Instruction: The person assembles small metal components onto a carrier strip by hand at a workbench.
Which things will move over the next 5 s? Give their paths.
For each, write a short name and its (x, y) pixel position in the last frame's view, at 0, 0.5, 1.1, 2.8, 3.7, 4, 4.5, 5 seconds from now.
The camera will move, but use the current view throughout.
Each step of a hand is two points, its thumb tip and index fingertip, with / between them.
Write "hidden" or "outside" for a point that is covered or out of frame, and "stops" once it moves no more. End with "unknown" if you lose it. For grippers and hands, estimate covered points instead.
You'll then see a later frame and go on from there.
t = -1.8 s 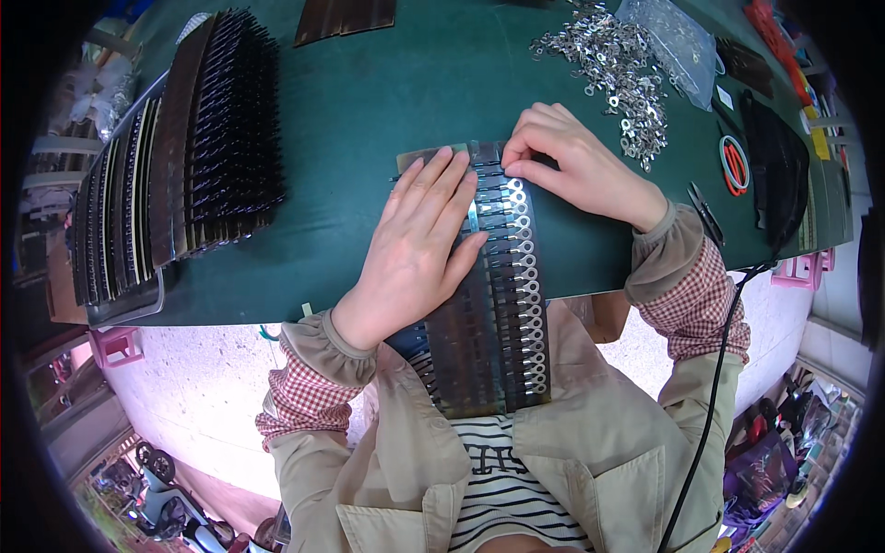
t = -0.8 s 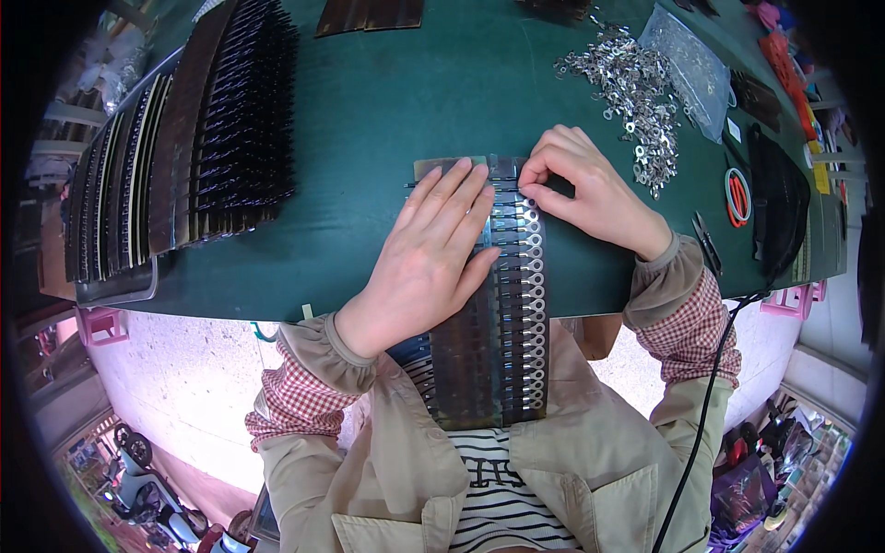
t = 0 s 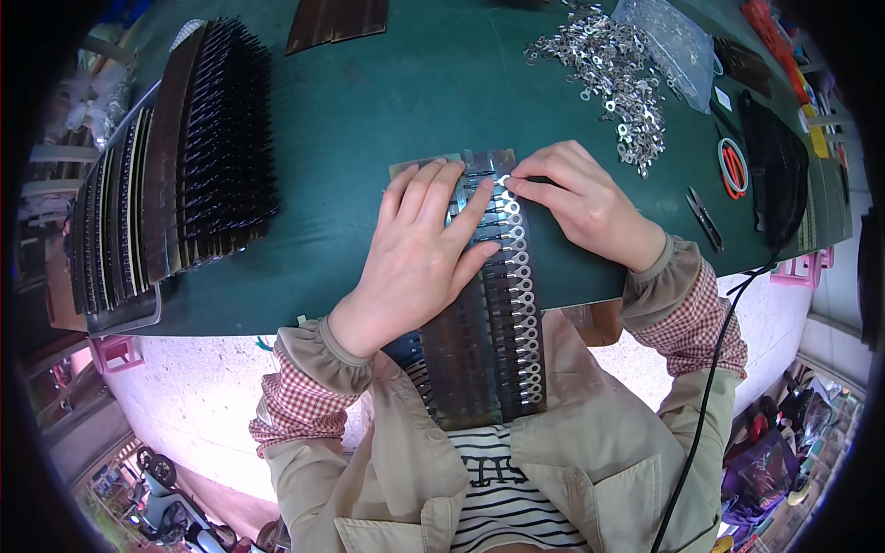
left hand: (484, 242)/(490, 182) (480, 239)/(484, 179) (469, 228)/(470, 170) unknown
right hand: (542, 203)/(520, 185) (542, 196)/(522, 178) (554, 128)/(559, 122) (500, 170)/(506, 163) (541, 194)/(513, 172) (539, 195)/(510, 171) (536, 194)/(503, 170) (539, 200)/(509, 175)

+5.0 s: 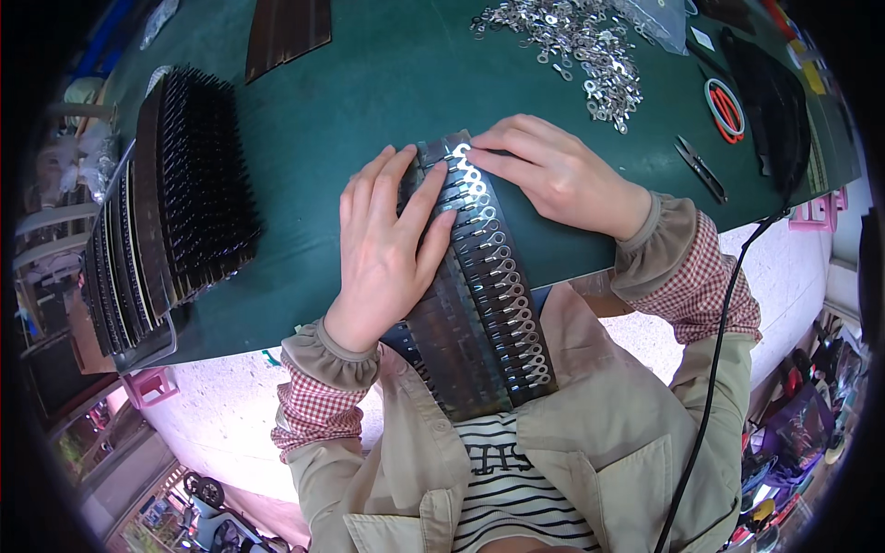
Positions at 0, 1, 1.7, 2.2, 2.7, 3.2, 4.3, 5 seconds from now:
brown carrier strip board with wires: (458, 283) (458, 283) (455, 276) (458, 279) (455, 279) (452, 276) (452, 276) (425, 225)
silver ring terminal: (466, 163) (466, 163) (466, 163) (466, 163) (466, 163) (466, 163) (466, 163) (439, 116)
silver ring terminal: (462, 151) (462, 150) (460, 150) (460, 150) (460, 150) (460, 150) (460, 150) (436, 106)
left hand: (439, 212)/(439, 163) (443, 211)/(441, 159) (449, 231)/(453, 189) (436, 242)/(441, 200) (444, 266)/(437, 211) (446, 235)/(448, 178) (459, 281)/(436, 207) (463, 362)/(452, 320)
right hand: (514, 175)/(474, 156) (513, 175)/(474, 151) (523, 201)/(488, 183) (522, 200)/(493, 184) (517, 185)/(482, 169) (512, 196)/(475, 173) (510, 192)/(478, 172) (512, 160)/(477, 130)

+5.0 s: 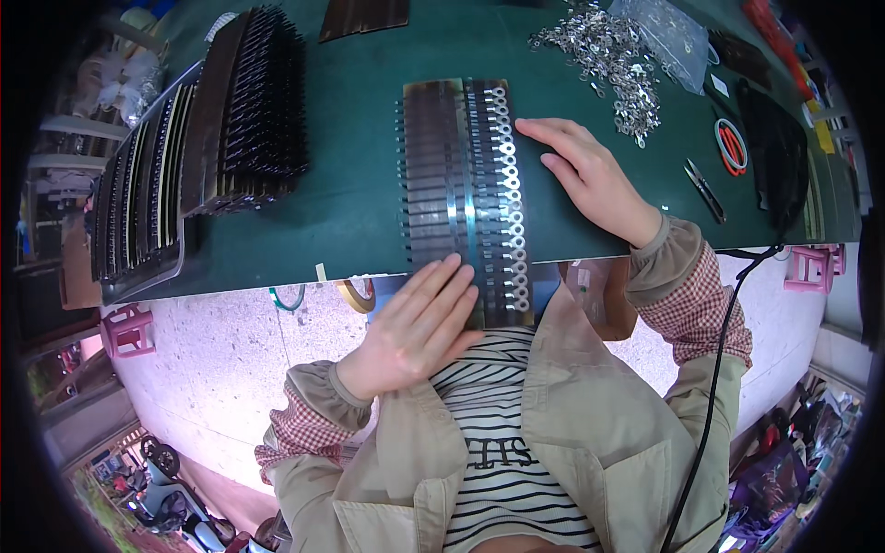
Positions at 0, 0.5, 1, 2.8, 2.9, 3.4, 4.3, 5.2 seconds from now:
brown carrier strip board with wires: (463, 196) (450, 152) stops
roll of yellow masking tape: (357, 293) (358, 303) (359, 311) (511, 327) (514, 318) (528, 296) (520, 296) (513, 296)
length of yellow masking tape: hidden hidden hidden (586, 175) (558, 139) (509, 155) stops
silver ring terminal: (499, 101) (479, 61) (476, 62) (476, 62) (476, 62) hidden hidden hidden
silver ring terminal: (498, 93) (477, 54) (474, 55) (474, 55) (474, 55) hidden hidden hidden
left hand: (473, 338)/(473, 289) (436, 300)/(426, 255) (328, 291)/(343, 272) (515, 318)/(541, 305) (517, 323)/(544, 315) (523, 328)/(554, 319) (524, 327)/(550, 318) (501, 287)/(533, 292)
right hand: (547, 157)/(523, 124) (541, 157)/(514, 123) (544, 190)/(518, 171) (624, 9)/(616, 3) outside (484, 41)/(484, 43) (488, 44)/(482, 32) (487, 42)/(491, 34)

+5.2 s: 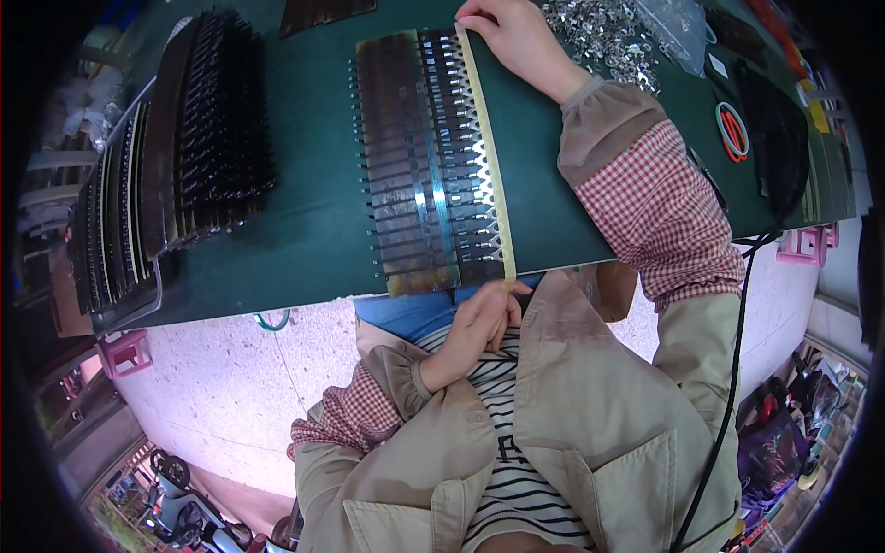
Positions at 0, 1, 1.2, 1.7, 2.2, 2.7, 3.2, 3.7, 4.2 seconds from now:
roll of yellow masking tape: (506, 296) (501, 290) (497, 285) (486, 291) hidden hidden hidden hidden (509, 276)
left hand: (493, 288)/(527, 288) (491, 275)/(515, 284) (489, 272)/(514, 282) (476, 272)/(509, 281) (484, 276)/(513, 287) (497, 286)/(519, 290) (502, 269)/(513, 282) (493, 256)/(514, 270) (509, 290)/(530, 286)
right hand: (465, 22)/(470, 13) (543, 297)/(517, 261) (545, 280)/(513, 246) (520, 158)/(479, 132) (515, 95)/(469, 81) (504, 56)/(460, 38) (521, 136)/(486, 110) (545, 293)/(515, 261) (702, 163)/(710, 141)

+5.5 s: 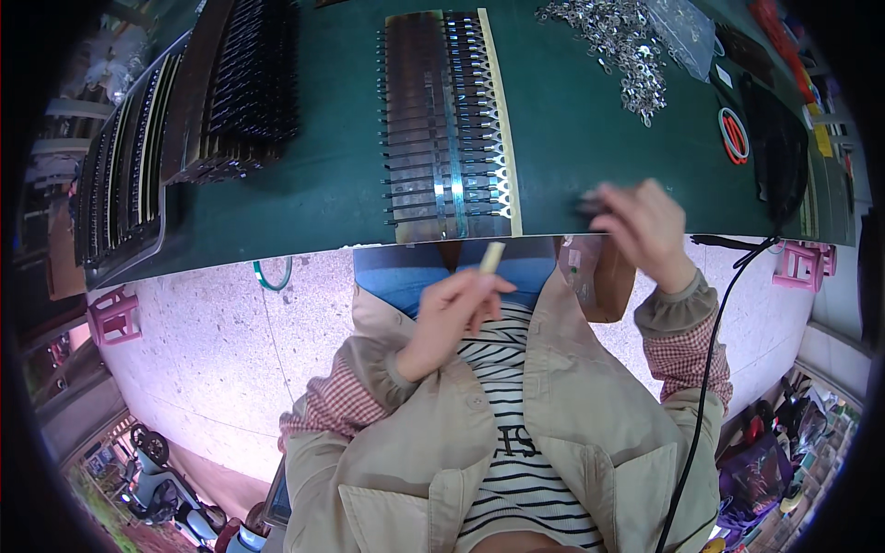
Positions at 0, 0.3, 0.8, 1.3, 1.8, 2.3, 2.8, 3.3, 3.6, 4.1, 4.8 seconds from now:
brown carrier strip board with wires: (448, 118) (448, 118) (448, 118) (448, 118) (448, 118) (448, 118) (448, 118) (460, 120) (463, 114) (456, 105) (472, 115)
roll of yellow masking tape: (478, 286) (349, 292) (344, 271) stops
length of yellow masking tape: (506, 116) (506, 116) (506, 116) (506, 116) (506, 116) (506, 116) (506, 116) (517, 115) (522, 109) (531, 104) (530, 115)
black thread snips: (597, 206) (658, 176) stops
left hand: (477, 275)/(503, 286) (319, 263)/(357, 271) (302, 237)/(332, 233) (353, 302)/(336, 281) (449, 255)/(455, 201) (452, 257)/(457, 201) (454, 249)/(455, 196) (473, 246)/(467, 203) (430, 231)/(410, 173) (386, 165)/(386, 133) (447, 245)/(451, 189)
right hand: (597, 223)/(595, 196) (593, 213)/(580, 179) (544, 229)/(514, 195) (547, 162)/(506, 130) (531, 89)/(493, 72) (503, 39)/(488, 23) (553, 245)/(516, 193) (547, 118)/(513, 104) (533, 131)/(508, 108) (547, 144)/(522, 105) (535, 143)/(515, 114)

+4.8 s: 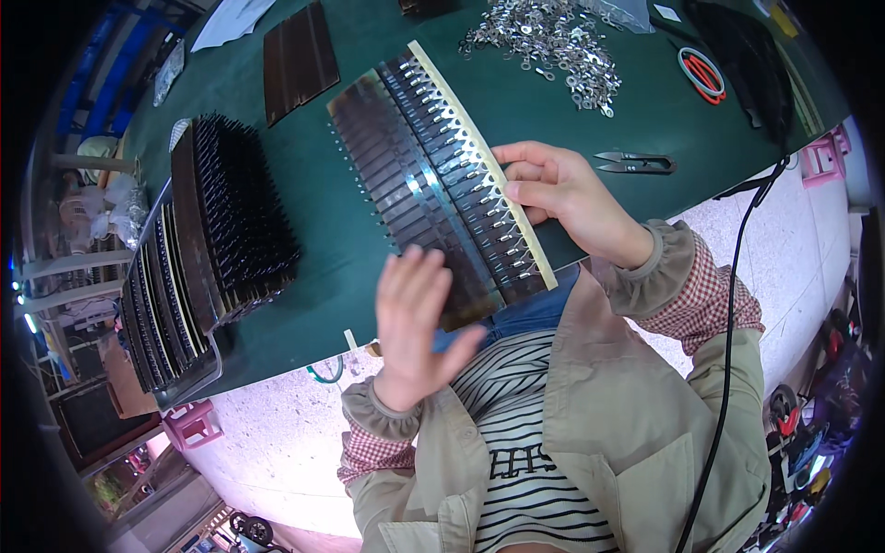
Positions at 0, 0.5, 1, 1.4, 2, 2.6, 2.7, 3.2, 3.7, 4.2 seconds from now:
brown carrier strip board with wires: (437, 182) (442, 190) (442, 190) (442, 190) (442, 190) (442, 190) (442, 190) (442, 190) (440, 183) (397, 155)
length of yellow masking tape: (491, 158) (493, 169) (493, 169) (493, 169) (493, 169) (493, 169) (493, 169) (493, 169) (499, 163) (472, 135)
left hand: (459, 309)/(440, 265) (490, 316)/(483, 276) (494, 315)/(488, 277) (493, 310)/(486, 274) (488, 304)/(481, 270) (492, 311)/(485, 276) (493, 311)/(485, 276) (493, 304)/(484, 270) (460, 319)/(421, 295) (393, 284)/(375, 232)
right hand: (503, 186)/(477, 162) (524, 154)/(498, 139) (477, 90)/(437, 79) (550, 213)/(503, 185) (564, 224)/(511, 210) (503, 140)/(465, 113) (538, 193)/(491, 160) (575, 222)/(548, 187) (496, 168)/(468, 160) (479, 144)/(453, 128)

